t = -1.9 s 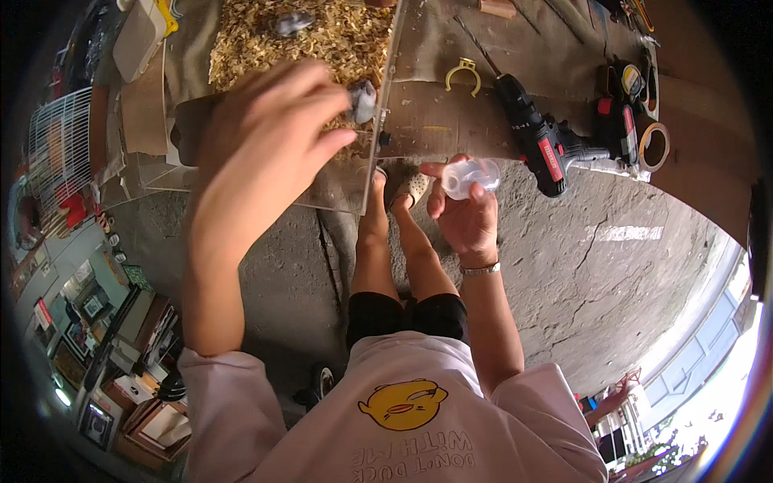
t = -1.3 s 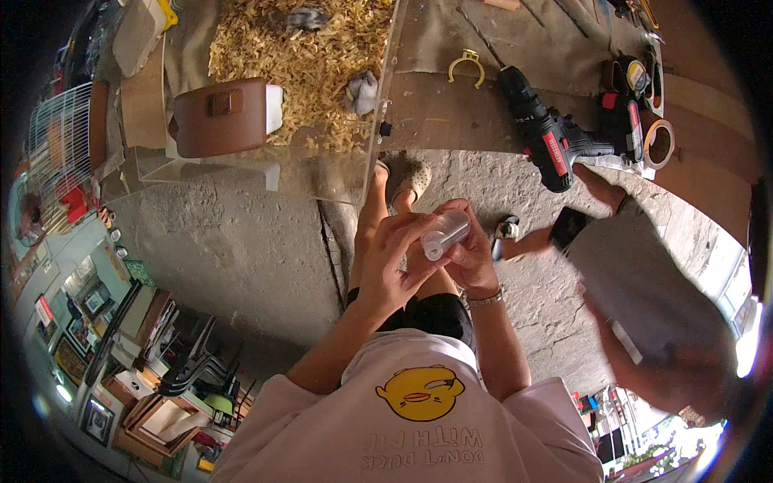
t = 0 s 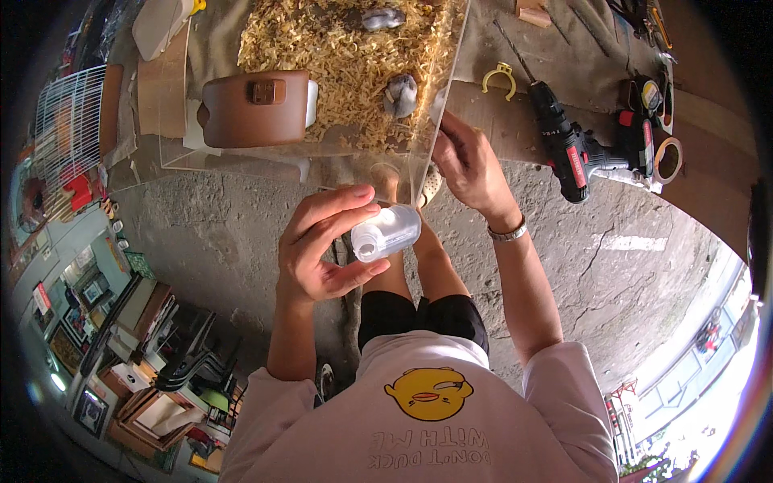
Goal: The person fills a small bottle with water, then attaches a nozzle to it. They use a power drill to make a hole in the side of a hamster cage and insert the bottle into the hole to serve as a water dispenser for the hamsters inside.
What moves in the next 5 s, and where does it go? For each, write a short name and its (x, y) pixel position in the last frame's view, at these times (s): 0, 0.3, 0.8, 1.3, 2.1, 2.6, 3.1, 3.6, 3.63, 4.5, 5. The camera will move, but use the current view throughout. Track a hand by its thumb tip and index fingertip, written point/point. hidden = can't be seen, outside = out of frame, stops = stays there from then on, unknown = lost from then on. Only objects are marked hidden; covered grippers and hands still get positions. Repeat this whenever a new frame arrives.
small clear plastic bottle: (386, 232) (386, 230) (383, 231) (381, 232) (382, 230) (389, 228) (391, 228) (392, 254) (396, 261) (592, 79) (585, 72)
left hand: (389, 253)/(373, 205) (389, 251)/(374, 204) (388, 253)/(371, 204) (383, 255)/(363, 206) (384, 253)/(363, 203) (400, 253)/(389, 203) (408, 252)/(397, 200) (398, 281)/(390, 229) (400, 289)/(394, 237) (591, 91)/(587, 57) (575, 77)/(574, 50)
right hand: (428, 133)/(430, 140) (428, 133)/(425, 145) (429, 145)/(433, 135) (452, 144)/(448, 132) (422, 137)/(424, 156) (426, 107)/(393, 103) (422, 112)/(417, 117) (596, 28)/(578, 11) (617, 44)/(605, 32) (597, 108)/(599, 72) (591, 94)/(592, 61)

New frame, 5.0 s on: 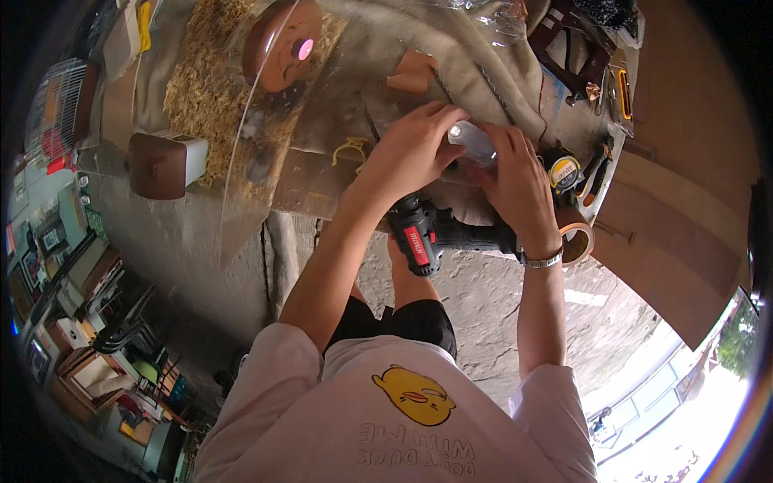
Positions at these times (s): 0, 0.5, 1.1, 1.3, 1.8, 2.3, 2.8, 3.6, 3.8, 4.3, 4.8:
left hand: (459, 147)/(465, 117) (451, 212)/(454, 167) (238, 202)/(247, 191) (247, 199)/(252, 194) (250, 205)/(254, 198) (265, 204)/(266, 199) (257, 209)/(263, 200) (247, 214)/(247, 181) (244, 215)/(244, 182) (251, 224)/(238, 200) (247, 222)/(242, 200)
right hand: (478, 166)/(490, 129) (481, 164)/(498, 130) (272, 215)/(282, 207) (273, 211)/(280, 207) (271, 208)/(274, 212) (275, 217)/(280, 202) (270, 208)/(274, 211) (270, 212)/(281, 222) (270, 213)/(281, 225) (262, 217)/(271, 220) (259, 220)/(269, 219)

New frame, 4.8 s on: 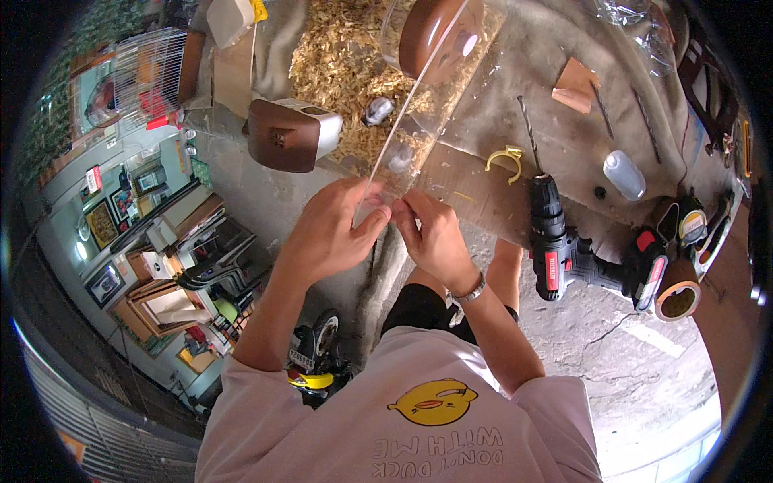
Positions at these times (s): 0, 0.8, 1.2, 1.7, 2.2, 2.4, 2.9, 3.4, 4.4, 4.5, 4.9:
small clear plastic bottle: (623, 174) (623, 174) (623, 174) (623, 174) (616, 168) (611, 161) (590, 137) (574, 225) outside outside outside
black rubber stopper: (599, 192) (599, 192) (599, 192) (599, 192) (599, 192) (599, 192) (599, 192) (586, 339) outside outside outside
left hand: (383, 211)/(379, 186) (384, 208)/(379, 193) (384, 205)/(382, 194) (476, 264)/(449, 208) (598, 177)/(627, 149) (595, 169)/(618, 144) (595, 167)/(580, 124) (604, 230)/(593, 201) outside outside outside
right hand: (395, 210)/(405, 210) (399, 209)/(413, 209) (423, 213)/(436, 216) (523, 328)/(529, 326) (594, 372)/(590, 375) (606, 369)/(601, 371) (609, 305)/(615, 299) (598, 209)/(608, 195) outside outside outside

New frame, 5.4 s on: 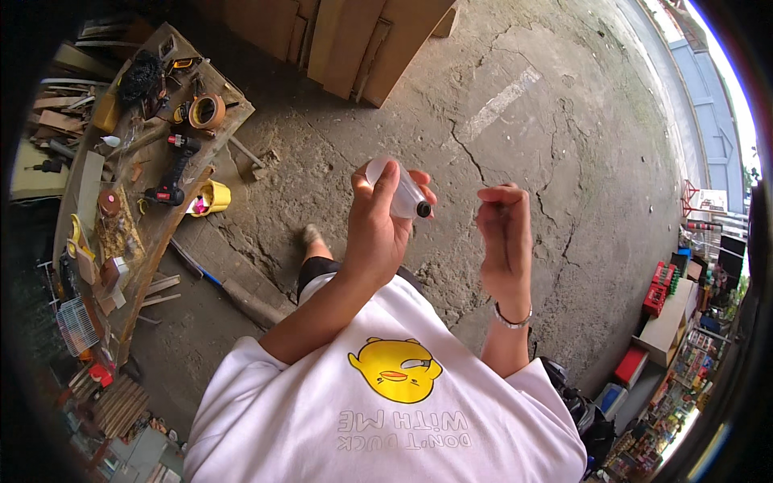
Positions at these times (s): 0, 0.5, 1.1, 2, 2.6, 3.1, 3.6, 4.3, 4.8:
small clear plastic bottle: (397, 188) (402, 163) (341, 151) (414, 63) outside outside outside (403, 10) outside
black rubber stopper: (424, 209) (431, 193) (378, 184) (408, 128) (424, 81) (441, 33) (418, 35) (408, 71) (412, 62)
thin clear nozzle tube: (349, 221) (458, 202) (410, 194) (429, 156) (434, 101) (430, 72) (411, 62) (413, 73) (414, 81)
left hand: (383, 162)/(388, 164) (385, 135)/(395, 127) (343, 133)/(344, 120) (458, 86)/(436, 34) (546, 45)/outside outside outside outside (472, 5)/outside
right hand: (474, 213)/(476, 196) (451, 206)/(461, 189) (393, 194)/(397, 184) (433, 174)/(433, 148) (449, 111)/(424, 92) (442, 90)/(411, 78) (424, 70)/(394, 82) (409, 88)/(390, 84) (434, 89)/(392, 103)

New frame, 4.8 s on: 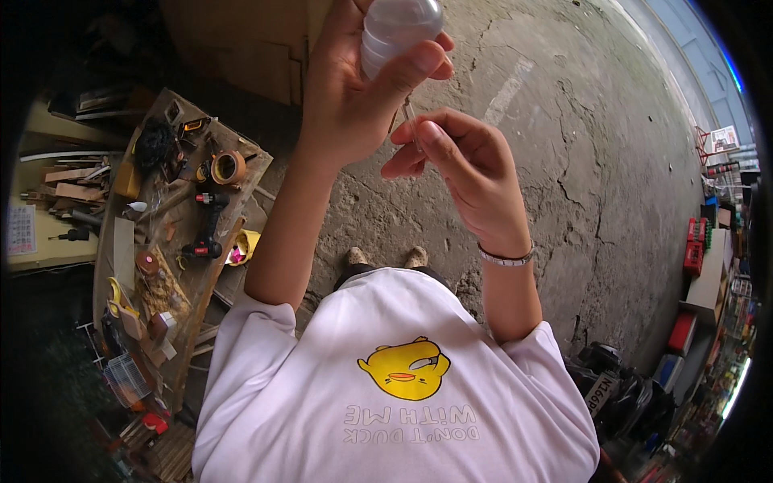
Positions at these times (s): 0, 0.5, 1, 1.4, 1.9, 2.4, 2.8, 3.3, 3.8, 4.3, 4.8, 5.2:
small clear plastic bottle: (400, 31) (406, 30) (405, 33) (439, 75) (458, 85) (462, 119) (501, 149) (502, 165) (492, 164) (510, 158) (558, 150) (561, 141)
black rubber stopper: (403, 109) (404, 100) (405, 92) (417, 124) (420, 122) (423, 130) (460, 170) (457, 175) (449, 175) (467, 167) (519, 151) (525, 142)
thin clear nozzle tube: (411, 118) (406, 114) (399, 125) (407, 144) (400, 149) (402, 136) (431, 183) (433, 181) (427, 180) (438, 169) (494, 149) (500, 138)
left hand: (438, 47)/(412, 17) (450, 51)/(415, 13) (384, 33)/(411, 8) (379, 49)/(430, 30) (425, 134)/(417, 77) (412, 140)/(421, 133) (454, 177)/(460, 162) (392, 162)/(466, 162) (383, 155)/(461, 162) (395, 142)/(447, 153) (282, 227)/(297, 227) (278, 260)/(294, 262)
right hand: (428, 123)/(397, 140) (419, 123)/(390, 136) (469, 87)/(460, 63) (451, 80)/(428, 48) (471, 91)/(470, 47) (464, 128)/(459, 84) (577, 85)/(494, 133) (590, 109)/(499, 158) (571, 105)/(489, 158) (584, 105)/(506, 148) (626, 113)/(556, 138) (625, 107)/(562, 130)

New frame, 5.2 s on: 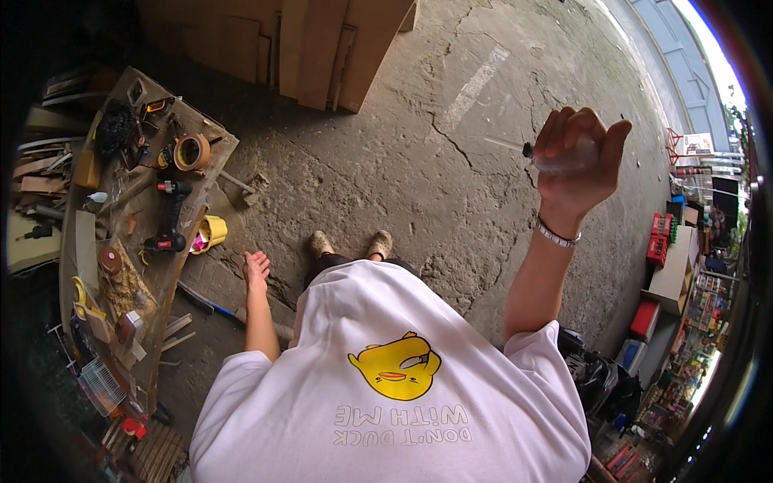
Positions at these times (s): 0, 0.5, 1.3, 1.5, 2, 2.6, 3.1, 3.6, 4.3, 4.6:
small clear plastic bottle: (565, 153) (585, 160) (567, 157) (537, 152) (484, 162) (372, 213) (196, 298) (142, 316) (154, 306) (154, 285)
black rubber stopper: (528, 150) (549, 154) (526, 158) (496, 159) (442, 182) (341, 241) (202, 324) (158, 343) (156, 316) (153, 295)
thin clear nozzle tube: (502, 142) (526, 146) (501, 155) (469, 159) (413, 193) (318, 252) (206, 332) (168, 348) (155, 322) (149, 299)
left hand: (244, 249)/(260, 250) (263, 238)/(275, 243) (302, 221)/(306, 222) (353, 200)/(356, 196) (428, 196)/(420, 174) (347, 244)/(332, 227) (212, 343)/(192, 330) (170, 366)/(155, 356) (164, 330)/(165, 317) (170, 321)/(173, 313)
right hand: (631, 130)/(569, 144) (646, 140)/(588, 141) (620, 126)/(574, 141) (601, 111)/(539, 135) (542, 90)/(478, 144) (469, 217)/(353, 181) (201, 333)/(183, 256) (144, 351)/(126, 276) (164, 323)/(145, 295) (158, 300)/(151, 276)

